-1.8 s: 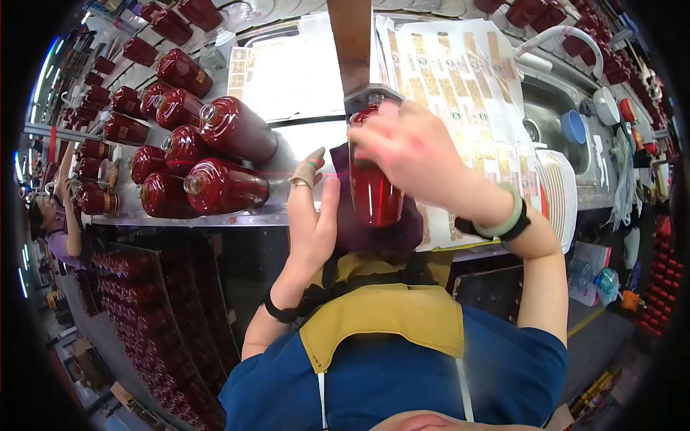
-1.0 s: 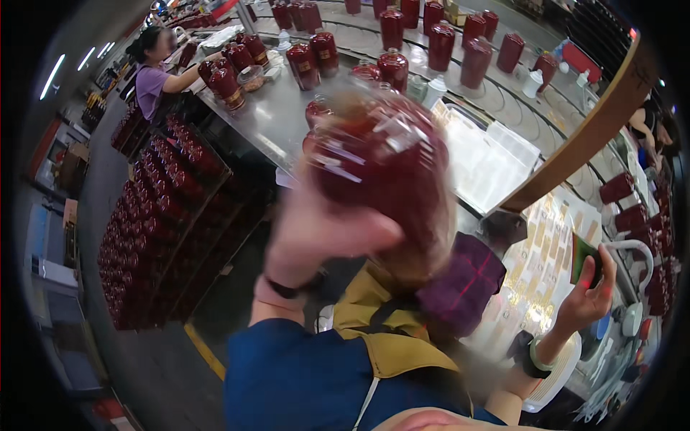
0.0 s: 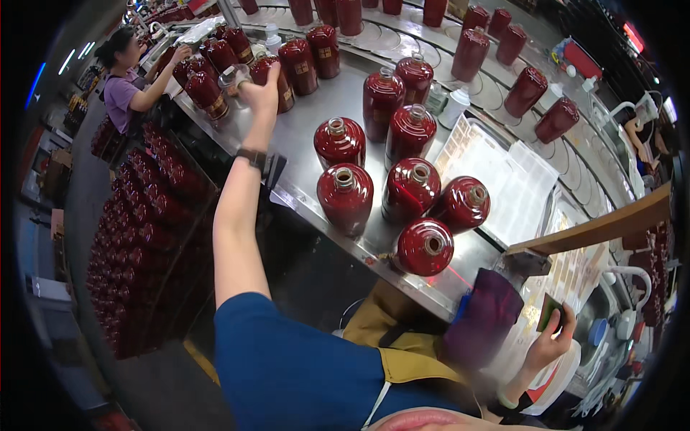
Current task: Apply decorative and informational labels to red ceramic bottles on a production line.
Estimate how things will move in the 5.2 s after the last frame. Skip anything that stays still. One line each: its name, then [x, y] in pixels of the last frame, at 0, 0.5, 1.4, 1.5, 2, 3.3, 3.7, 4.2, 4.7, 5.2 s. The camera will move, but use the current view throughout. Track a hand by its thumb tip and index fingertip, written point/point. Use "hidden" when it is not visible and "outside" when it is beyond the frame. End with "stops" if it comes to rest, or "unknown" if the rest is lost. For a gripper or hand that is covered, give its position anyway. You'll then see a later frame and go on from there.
red ceramic bottle: [345, 197] [347, 187] [511, 319] [513, 319] [518, 304] stops
translucent white cover sheet: [491, 178] [491, 178] [491, 178] [491, 178] [491, 178] [491, 178] [485, 176] [488, 172] [485, 172] [516, 171]
left hand: [280, 67]/[254, 70] [373, 203]/[332, 176] [507, 283]/[512, 291] [508, 281]/[513, 289] [508, 310]/[513, 274] [470, 228]/[477, 217] [476, 243]/[479, 223] [485, 246]/[484, 217] [494, 244]/[486, 204] [501, 226]/[475, 190]
right hand: [558, 315]/[564, 308] [549, 309]/[555, 295] [521, 326]/[534, 304] [523, 325]/[534, 303] [514, 314]/[528, 296] [503, 180]/[509, 176] [500, 177]/[506, 175] [494, 173]/[497, 170] [484, 171]/[495, 168] [512, 162]/[509, 160]

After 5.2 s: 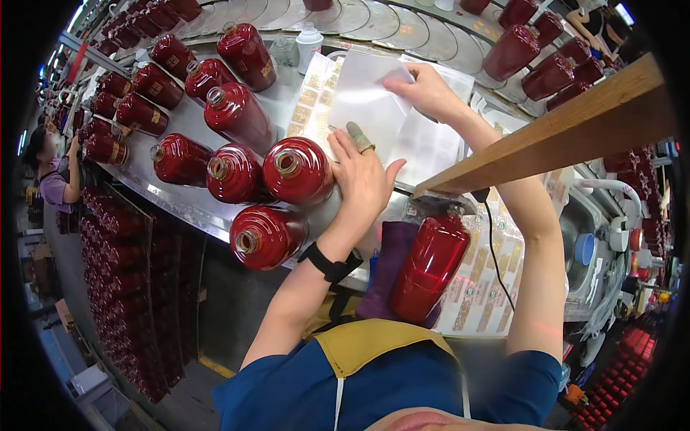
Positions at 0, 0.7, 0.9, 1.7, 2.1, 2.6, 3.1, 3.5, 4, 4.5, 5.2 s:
translucent white cover sheet: [370, 99] [478, 100] [574, 193] [532, 342] [524, 344] hidden hidden hidden hidden hidden hidden
translucent white cover sheet: [431, 135] [431, 135] [431, 135] [431, 135] [431, 135] [431, 135] [431, 135] [431, 135] [420, 113] [409, 137] [459, 115]
left hand: [401, 161]/[352, 133] [393, 194]/[375, 161] [382, 202]/[386, 174] [389, 160]/[368, 128] [387, 168]/[366, 131] [366, 204]/[363, 169] [395, 181]/[399, 170] [398, 189]/[398, 176] [402, 194]/[400, 179] [394, 201]/[402, 172] [381, 196]/[386, 163]
right hand: [383, 85]/[383, 83] [531, 103]/[527, 98] [594, 212]/[594, 206] [528, 343]/[528, 344] [522, 339]/[519, 340] [492, 287]/[490, 290] [452, 348]/[450, 348] [489, 145]/[489, 134] [454, 90]/[462, 89] [441, 141]/[443, 145] [491, 94]/[490, 87]

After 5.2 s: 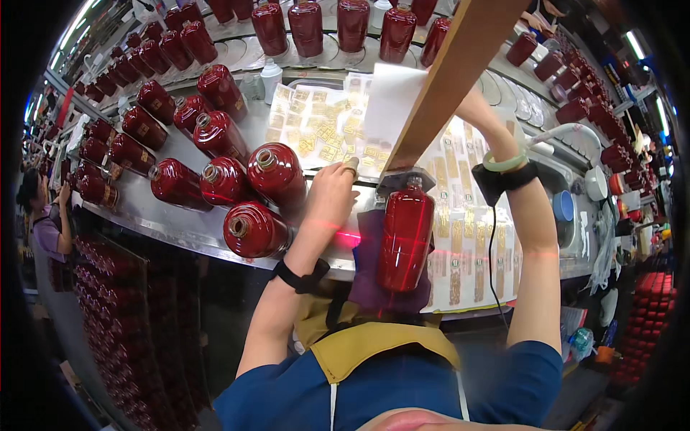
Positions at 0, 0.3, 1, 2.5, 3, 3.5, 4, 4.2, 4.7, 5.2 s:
translucent white cover sheet: [397, 99] [494, 156] [522, 318] hidden hidden hidden hidden hidden hidden hidden
left hand: [353, 194]/[353, 164] [359, 180]/[367, 171] [345, 167]/[353, 140] [406, 246]/[387, 201] [409, 241]/[383, 198] [409, 241]/[386, 199] [418, 244]/[388, 200] [418, 245]/[388, 201] [411, 245]/[385, 199] unknown
right hand: [427, 82]/[426, 78] [536, 172]/[531, 157] [522, 315]/[519, 312] [416, 206]/[421, 191] [410, 206]/[419, 193] [411, 206]/[420, 192] [424, 204]/[424, 192] [426, 204]/[425, 193] [414, 205]/[417, 194] [412, 207]/[418, 194]

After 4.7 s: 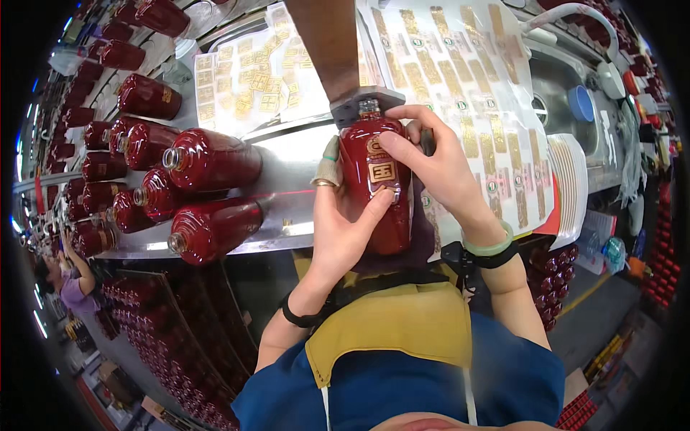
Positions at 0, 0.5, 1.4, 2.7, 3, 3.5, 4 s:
green squeegee card: [427, 140] [427, 142] [431, 166] [442, 129] [428, 171] [429, 171] [427, 166]
right hand: [380, 141]/[387, 121] [379, 144]/[388, 122] [387, 172]/[400, 123] [415, 142]/[414, 104] [391, 184]/[407, 127] [393, 187]/[406, 129] [401, 178]/[411, 121]

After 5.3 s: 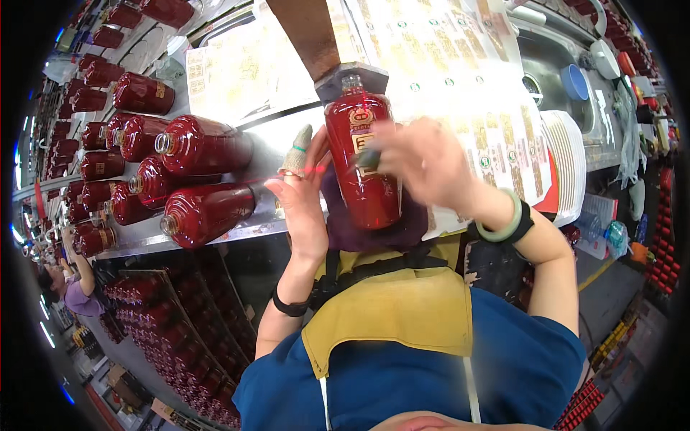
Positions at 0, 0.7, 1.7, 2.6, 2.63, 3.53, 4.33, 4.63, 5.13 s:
green squeegee card: [369, 158] [405, 116] [534, 80] hidden hidden [552, 130] [444, 190] [435, 172] [434, 172]
gold band label with green emblem: [535, 156] [535, 156] [535, 156] [523, 149] [523, 146] [455, 144] [378, 204] [374, 183] [374, 184]
left hand: [259, 181]/[306, 127] [374, 159]/[336, 101] [257, 172]/[295, 121] [270, 172]/[298, 120] [270, 174]/[298, 121] [431, 174]/[420, 125] [349, 218]/[342, 171] [344, 187]/[328, 153] [339, 184]/[329, 160]
right hand: [392, 161]/[385, 151] [420, 105]/[407, 79] [513, 72]/[519, 67] [517, 106]/[521, 91] [517, 105]/[521, 93] [504, 119]/[503, 99] [409, 208]/[417, 195] [398, 182]/[409, 175] [402, 179]/[409, 174]

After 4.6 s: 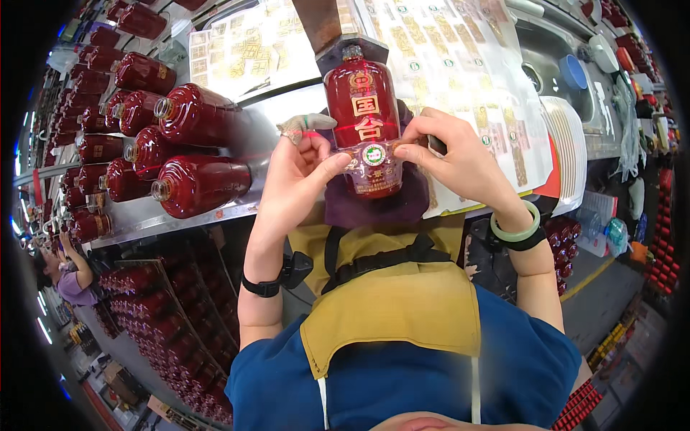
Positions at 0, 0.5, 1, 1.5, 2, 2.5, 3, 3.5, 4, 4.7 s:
green squeegee card: [437, 144] [435, 144] [433, 144] [434, 143] [437, 143] [435, 143] [434, 144] [446, 132] [429, 150] [397, 190]
left hand: [344, 159]/[328, 126] [339, 155]/[328, 133] [340, 154]/[329, 130] [340, 155]/[331, 131] [343, 153]/[333, 130] [341, 156]/[331, 131] [339, 155]/[328, 134] [327, 152]/[315, 120] [359, 175]/[326, 123] [357, 172]/[326, 120]
right hand: [399, 153]/[410, 148] [404, 151]/[410, 147] [403, 149]/[408, 146] [403, 149]/[408, 146] [406, 151]/[411, 146] [404, 150]/[408, 147] [401, 151]/[407, 145] [413, 137]/[418, 120] [391, 173]/[403, 126] [410, 216]/[400, 206]

